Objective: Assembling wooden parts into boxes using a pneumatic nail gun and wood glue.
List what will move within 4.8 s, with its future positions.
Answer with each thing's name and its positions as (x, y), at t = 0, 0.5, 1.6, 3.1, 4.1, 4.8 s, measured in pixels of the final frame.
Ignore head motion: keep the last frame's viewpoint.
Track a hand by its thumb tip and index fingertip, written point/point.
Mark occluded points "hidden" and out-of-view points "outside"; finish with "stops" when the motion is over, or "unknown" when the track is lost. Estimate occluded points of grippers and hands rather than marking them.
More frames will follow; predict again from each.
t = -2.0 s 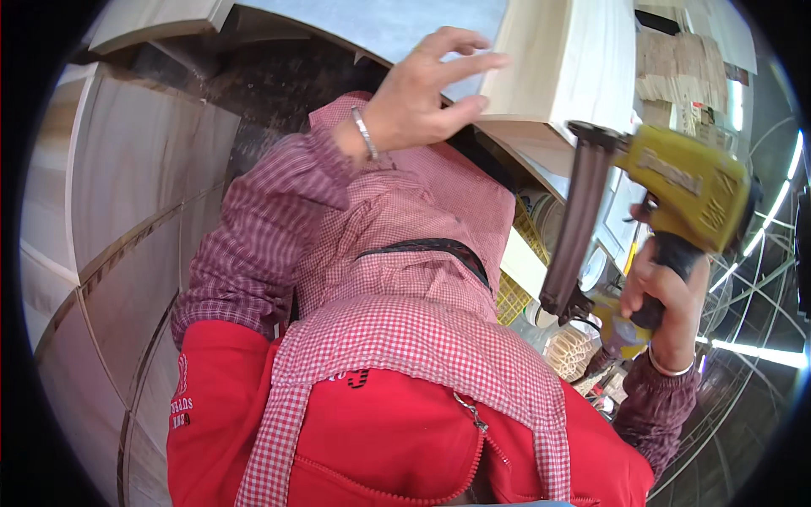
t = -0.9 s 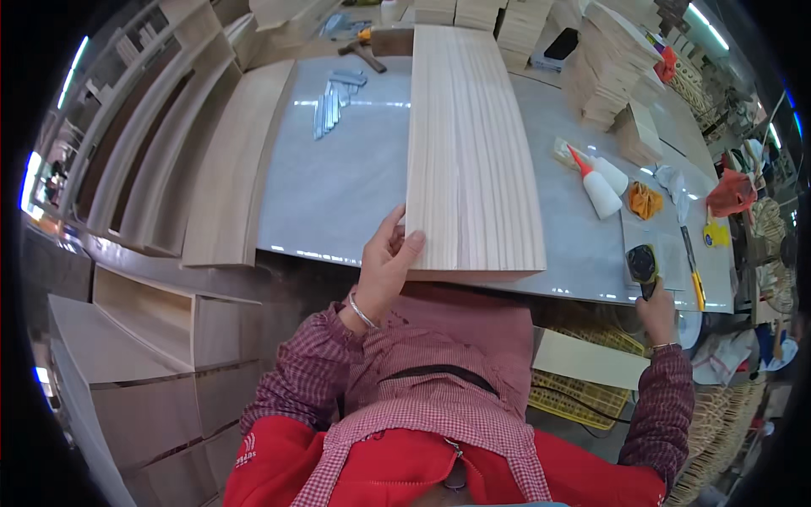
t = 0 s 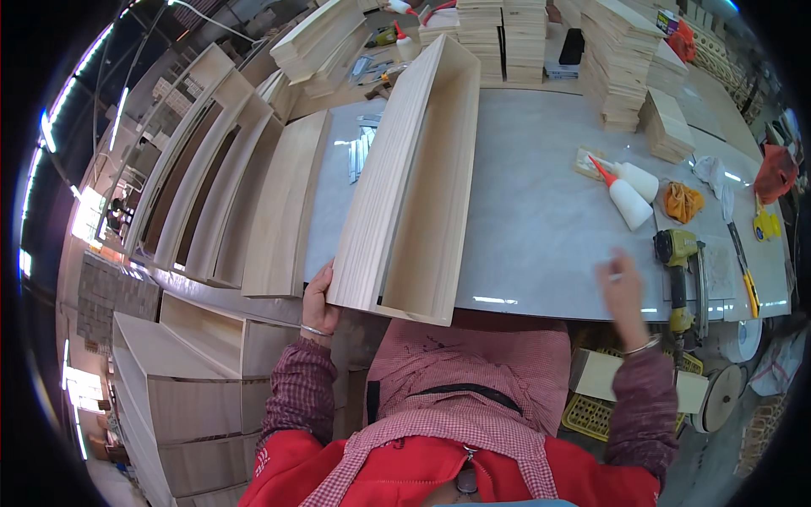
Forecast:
long wooden box frame: (412, 184) (418, 213) (481, 279) (510, 186) stops
yellow pneumatic nail gun: (681, 279) (681, 279) hidden (714, 315) (709, 342) (721, 322)
left hand: (331, 271)/(339, 256) (340, 286)/(347, 269) (447, 343)/(430, 330) (656, 357)/(667, 337) (668, 356)/(669, 351) (709, 266)/(713, 274)
right hand: (602, 271)/(615, 252) (455, 305)/(457, 289) (655, 336)/(652, 316) (717, 321)/(714, 318) (711, 346)/(710, 346) (720, 328)/(719, 327)

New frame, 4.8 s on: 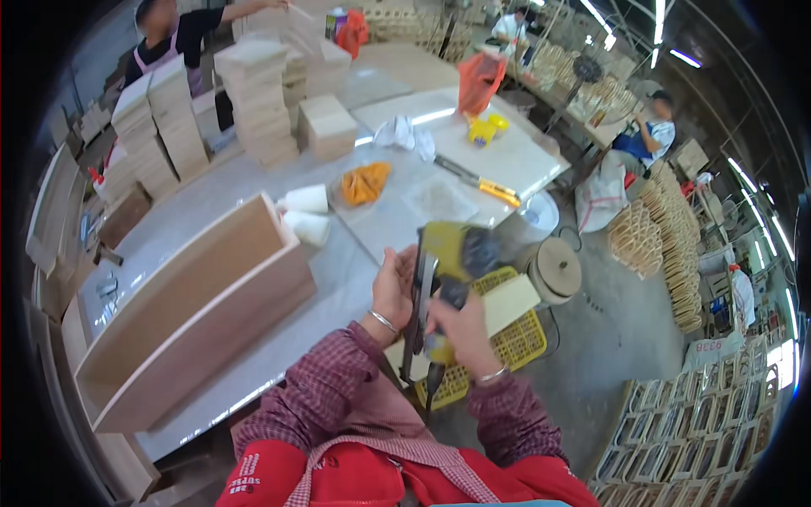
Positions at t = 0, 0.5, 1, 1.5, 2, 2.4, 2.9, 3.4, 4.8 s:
yellow pneumatic nail gun: (446, 285) (423, 279) (470, 278) (565, 383) (569, 431) (565, 444) (561, 449) (570, 429) (541, 322)
short strip of nails: hidden hidden (409, 256) (417, 231) (423, 211) stops
small silver strip of nails: hidden hidden hidden hidden hidden hidden hidden (395, 224) (521, 266)
left hand: (393, 248)/(411, 246) (378, 241)/(396, 238) (387, 237)/(410, 234) (431, 208)/(430, 198) (389, 193)/(389, 190) (385, 202)/(385, 198) (377, 220)/(375, 208) (392, 226)/(391, 225) (516, 278)/(510, 280)
right hand: (435, 303)/(438, 300) (402, 298)/(415, 284) (472, 290)/(476, 281) (561, 378)/(569, 371) (568, 426)/(565, 429) (564, 439)/(560, 441) (561, 445)/(556, 447) (573, 421)/(569, 424) (553, 322)/(546, 308)

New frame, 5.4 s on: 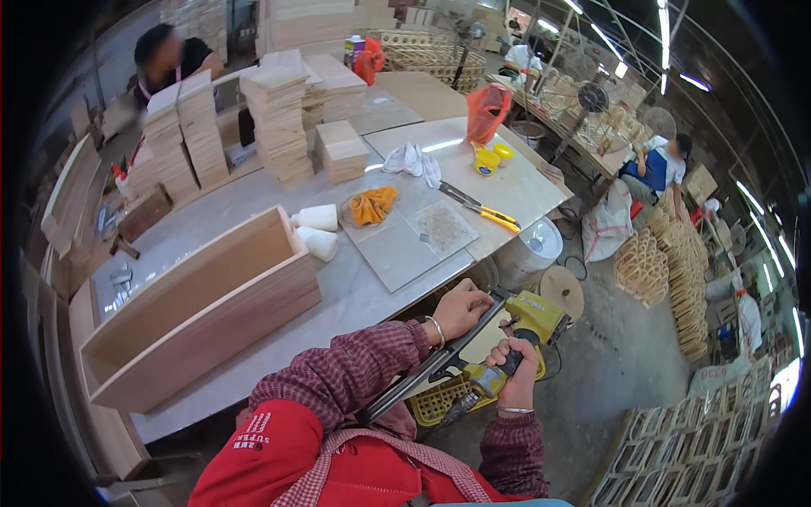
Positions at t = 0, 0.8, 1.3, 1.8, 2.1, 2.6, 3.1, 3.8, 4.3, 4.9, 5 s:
yellow pneumatic nail gun: (504, 342) (488, 336) (485, 339) (482, 341) (483, 342) (501, 344) (491, 346) (482, 334) (497, 292) (431, 266) (430, 284)
left hand: (483, 307)/(485, 303) (460, 299)/(463, 289) (459, 300)/(454, 299) (457, 298)/(452, 304) (452, 296)/(449, 306) (393, 354)/(402, 341) (388, 380)/(387, 380) (427, 343)/(425, 342) (352, 348)/(345, 349) (339, 335)/(333, 338) (344, 330)/(341, 330)
right hand: (511, 342)/(505, 325) (488, 336)/(484, 322) (482, 341)/(478, 329) (479, 344)/(474, 329) (487, 343)/(482, 333) (516, 340)/(506, 321) (505, 349)/(494, 328) (485, 343)/(471, 323) (480, 317)/(487, 302) (436, 276)/(437, 246) (437, 293)/(434, 259)

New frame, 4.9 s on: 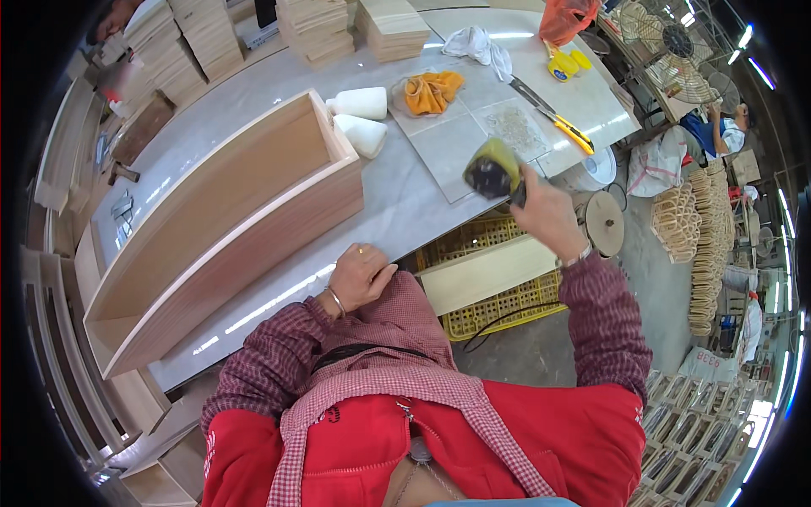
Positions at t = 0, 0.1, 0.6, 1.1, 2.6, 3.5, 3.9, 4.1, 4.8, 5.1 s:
long wooden box frame: (226, 228) (226, 228) (226, 228) (226, 228) (226, 228) (226, 228) (226, 228) (226, 228) (229, 283) (242, 285)
yellow pneumatic nail gun: (504, 177) (502, 200) (563, 289) (533, 200) (487, 157) stops
white glue bottle with red nozzle: (360, 134) (360, 134) (360, 134) (360, 134) (360, 134) (360, 134) (360, 134) (360, 134) (356, 136) (372, 111)
left hand: (388, 263)/(380, 266) (395, 257)/(391, 256) (515, 163)/(511, 139) (424, 225)/(433, 210) (366, 417)/(354, 391) (344, 428)/(334, 398) (323, 336)/(319, 309) (302, 288)/(302, 260) (208, 258)/(192, 230) (171, 309)/(157, 286)
right hand: (521, 200)/(527, 162) (521, 223)/(525, 180) (569, 311)/(586, 276) (552, 221)/(562, 185) (375, 423)/(363, 420) (345, 441)/(344, 440) (323, 333)/(327, 336) (332, 272)/(332, 274) (343, 135)/(357, 121) (349, 115)/(367, 96)

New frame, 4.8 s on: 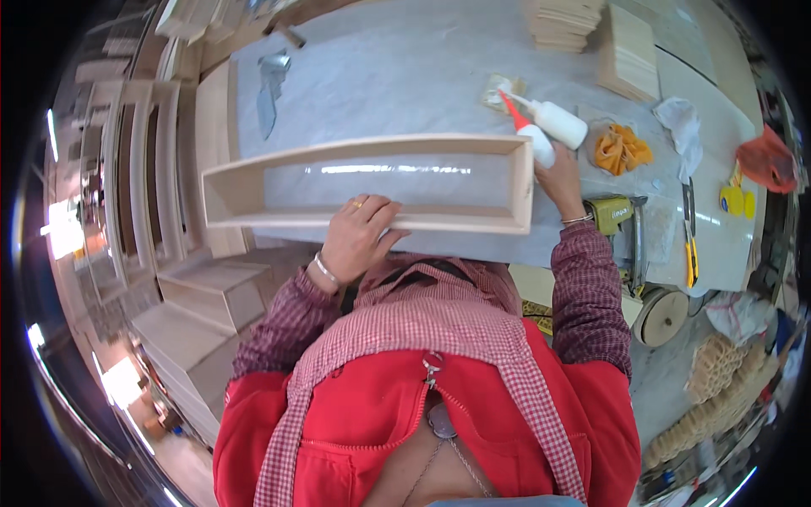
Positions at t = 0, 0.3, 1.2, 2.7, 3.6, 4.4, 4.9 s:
white glue bottle with red nozzle: (535, 142) (559, 148) (281, 260) (243, 204) (242, 190) (237, 160) (246, 156)
left hand: (399, 233)/(394, 208) (344, 237)/(339, 218) (227, 307)/(224, 277) (276, 297)/(280, 291) stops
right hand: (528, 157)/(544, 146) (543, 170)/(563, 154) (230, 287)/(245, 257) (200, 238)/(212, 213) (201, 225)/(211, 202) (194, 197)/(209, 173) (200, 191)/(215, 168)

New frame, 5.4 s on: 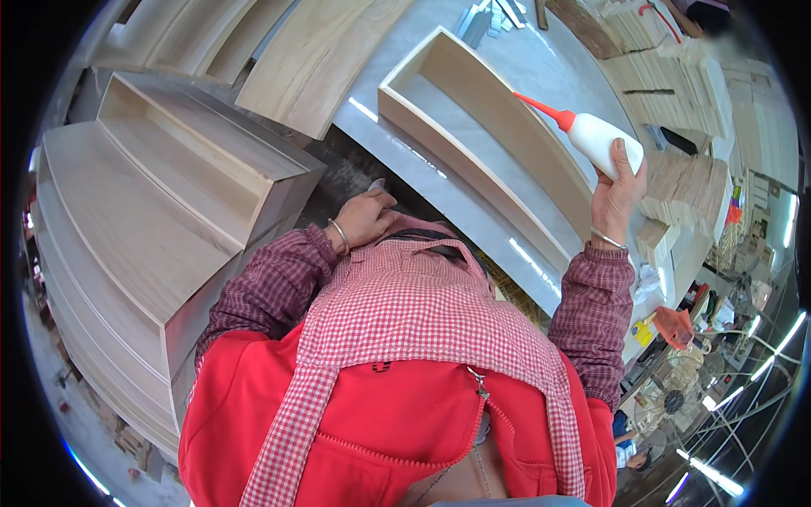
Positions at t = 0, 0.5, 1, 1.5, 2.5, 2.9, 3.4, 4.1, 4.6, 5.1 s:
white glue bottle with red nozzle: (601, 142) (632, 208) (654, 254) (659, 283) (655, 309) (643, 337) (632, 330) (459, 109) (521, 167) (563, 215)
left hand: (393, 215)/(390, 204) (417, 220)/(414, 209) (464, 221)/(457, 211) (482, 224)/(476, 213) (502, 229)/(496, 217) (517, 247)/(511, 234) (490, 244)/(485, 234) (342, 216)/(340, 207) unknown
right hand: (620, 143)/(624, 140) (650, 212)/(651, 209) (667, 260)/(667, 257) (669, 289)/(669, 287) (664, 317)/(662, 315) (652, 344)/(652, 341) (642, 339)/(642, 332) (480, 105)/(501, 95) unknown

